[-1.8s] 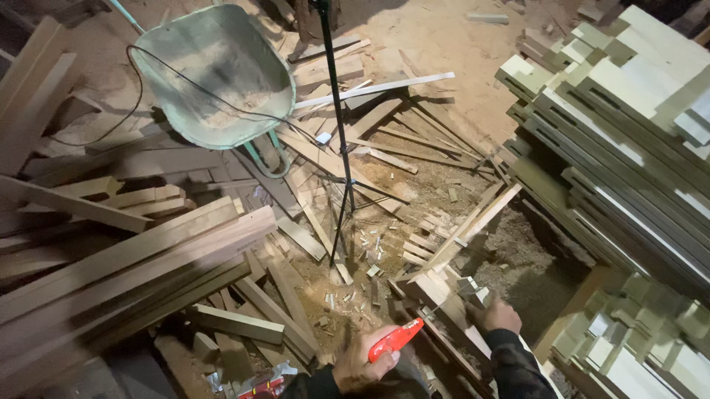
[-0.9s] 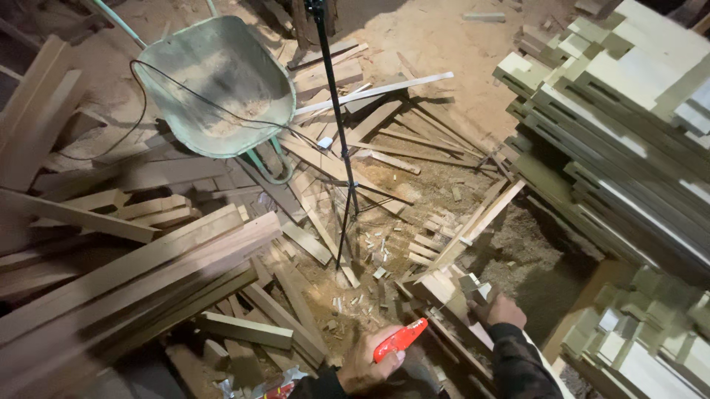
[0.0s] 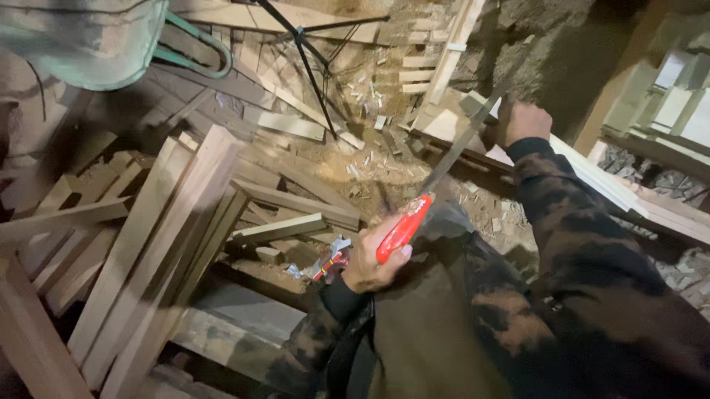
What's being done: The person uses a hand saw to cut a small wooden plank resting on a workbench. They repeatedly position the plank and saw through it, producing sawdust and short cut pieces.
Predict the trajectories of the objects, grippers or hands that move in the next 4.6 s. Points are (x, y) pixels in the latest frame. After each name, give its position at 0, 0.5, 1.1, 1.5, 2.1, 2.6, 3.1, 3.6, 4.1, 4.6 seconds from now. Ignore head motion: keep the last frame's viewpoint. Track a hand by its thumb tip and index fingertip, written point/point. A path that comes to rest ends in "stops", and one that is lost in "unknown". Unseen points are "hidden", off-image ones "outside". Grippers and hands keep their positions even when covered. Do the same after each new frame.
hand saw with red handle: (444, 166) (437, 180) (398, 230) (408, 166) (401, 182) (425, 156) (363, 146) (365, 154) (376, 156) (318, 211)
pale notched wooden plank: (560, 155) (556, 151) (552, 152) (556, 146) (580, 136) (594, 159) (595, 194) hidden hidden hidden
left hand: (407, 248)/(407, 213) (395, 263)/(401, 228) (352, 325)/(358, 281) (319, 235)/(347, 223) (308, 225)/(331, 238) (345, 191)/(354, 219) (306, 194)/(327, 219) (310, 202)/(332, 197) (317, 207)/(339, 187) (331, 268)/(339, 215)
right hand: (483, 131)/(508, 115) (489, 127)/(509, 104) (482, 128)/(512, 110) (482, 125)/(512, 108) (483, 126)/(504, 109) (484, 131)/(504, 117) (483, 112)/(514, 75) (522, 107)/(519, 72) (489, 227)/(447, 165) (460, 334)/(375, 247)

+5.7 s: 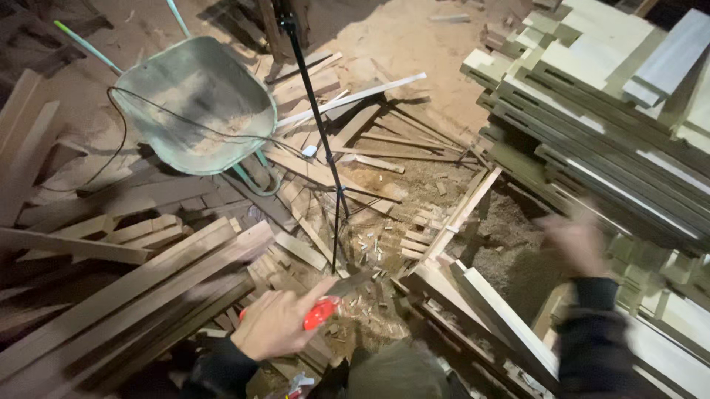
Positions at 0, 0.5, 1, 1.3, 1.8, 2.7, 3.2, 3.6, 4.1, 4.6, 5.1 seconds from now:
hand saw with red handle: (338, 293) (323, 318) (331, 323) (323, 336) (340, 346) (329, 312) (339, 318) (343, 315) stops
pale notched wooden plank: (510, 321) (510, 321) (510, 321) (510, 321) (461, 282) (525, 211) (522, 260) (502, 275) (500, 276) (491, 277) (493, 277)
left hand: (315, 328)/(330, 278) (312, 344)/(316, 306) (326, 345)/(321, 324) (320, 352)/(315, 335) (340, 355)/(335, 342) (322, 335)/(315, 317) (332, 334)/(326, 319) (336, 333)/(331, 317) (339, 336)/(332, 320) stops

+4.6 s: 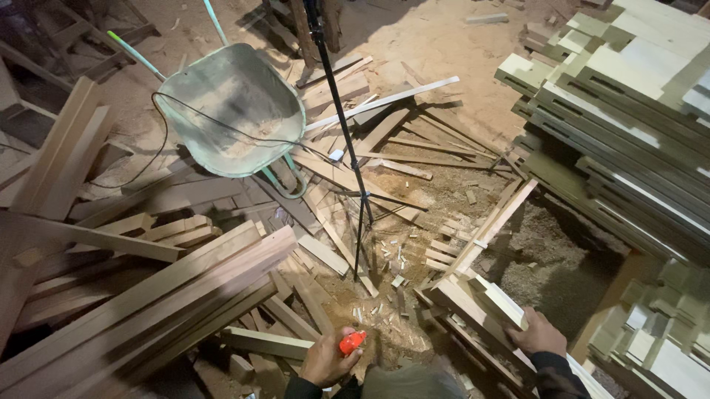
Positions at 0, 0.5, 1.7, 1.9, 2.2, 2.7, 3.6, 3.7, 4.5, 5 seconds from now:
hand saw with red handle: (365, 331) (366, 332) (363, 331) (364, 328) (365, 329) (363, 326) (359, 326) (359, 325) (362, 313) (374, 284)
left hand: (360, 351)/(356, 336) (360, 351)/(357, 335) (358, 349)/(353, 329) (359, 348)/(354, 331) (359, 348)/(353, 328) (357, 347)/(352, 327) (355, 345)/(349, 324) (355, 343)/(348, 324) (352, 331)/(345, 318) (346, 320)/(343, 317)
right hand: (504, 327)/(521, 316) (502, 327)/(519, 315) (496, 297)/(509, 298) (493, 295)/(507, 300) (489, 296)/(505, 299) (491, 294)/(504, 297) (487, 292)/(508, 300) (486, 292)/(507, 299) (484, 311)/(508, 310) (485, 311)/(507, 304)

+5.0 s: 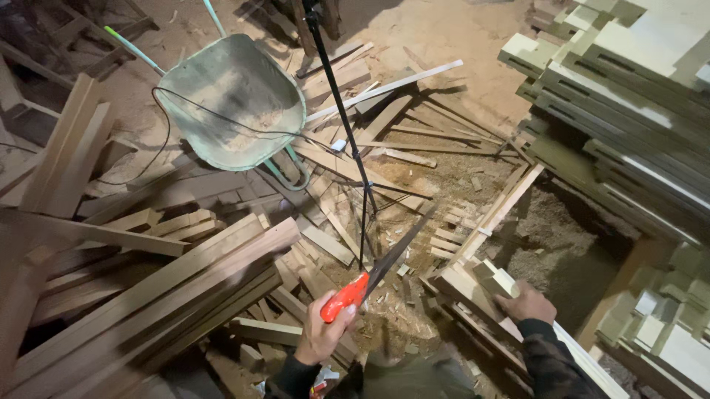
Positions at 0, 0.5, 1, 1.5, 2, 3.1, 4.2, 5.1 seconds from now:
hand saw with red handle: (377, 272) (432, 283) (471, 311) (469, 316) (499, 289) (468, 323) stops
pale notched wooden plank: (544, 326) (546, 338) (549, 343) (549, 342) (552, 340) stops
left hand: (350, 307)/(348, 305) (401, 335)/(396, 331) (446, 366)/(440, 347) (428, 383)/(428, 348) (469, 347)/(468, 328) (428, 395)/(435, 352) (437, 388)/(442, 346) (430, 386)/(436, 343)
right hand: (494, 295)/(517, 287) (489, 291)/(507, 295) (502, 284)/(511, 306) (500, 284)/(510, 302) (495, 296)/(516, 306) stops

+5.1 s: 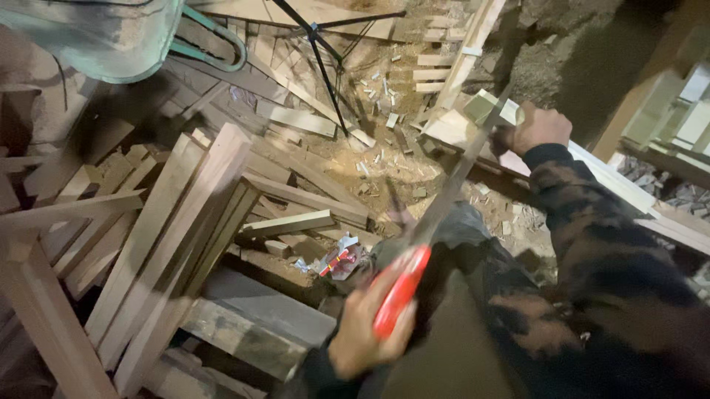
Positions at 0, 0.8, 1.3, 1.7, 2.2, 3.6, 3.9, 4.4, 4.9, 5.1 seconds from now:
hand saw with red handle: (444, 205) (451, 150) (436, 193) (455, 218) (440, 191) (436, 197) (456, 161) (442, 164) (428, 198) (468, 138)
pale notched wooden plank: (566, 153) (566, 148) (575, 149) (566, 154) (540, 116) (559, 118) (571, 143) (577, 145) (580, 153) (580, 152)
left hand: (407, 296)/(405, 252) (425, 222)/(425, 203) (405, 261)/(411, 225) (411, 218)/(413, 183) (413, 228)/(416, 200) (414, 233)/(418, 205) (436, 224)/(439, 189) (417, 235)/(415, 208) (391, 287)/(395, 244) (437, 219)/(437, 183)
right hand: (503, 125)/(521, 118) (499, 126)/(524, 119) (523, 124)/(536, 107) (518, 148)/(541, 138) (505, 116)/(525, 102) (514, 108)/(529, 88) (501, 127)/(529, 113) (495, 126)/(530, 117) (528, 117)/(531, 113) (527, 119)/(533, 113)

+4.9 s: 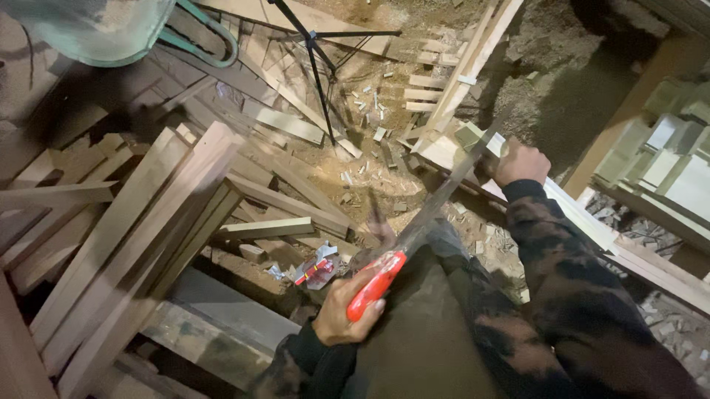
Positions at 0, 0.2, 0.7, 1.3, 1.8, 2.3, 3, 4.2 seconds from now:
hand saw with red handle: (427, 214) (468, 164) (434, 191) (426, 177) (431, 169) (358, 133) (380, 143) (431, 101)
pale notched wooden plank: (546, 191) (546, 190) (548, 190) (551, 191) (546, 202) (583, 145) outside hidden
left hand: (383, 297)/(391, 255) (431, 235)/(435, 202) (393, 250)/(396, 220) (356, 216)/(374, 218) (369, 206)/(385, 200) (307, 185)/(325, 171) (338, 184)/(353, 170) (373, 159)/(389, 161)
right hand: (505, 153)/(508, 150) (505, 155)/(510, 150) (483, 156)/(508, 151) (476, 155)/(509, 151) (479, 168)/(504, 152) (592, 170)/(599, 172) outside (633, 139)/(641, 124)

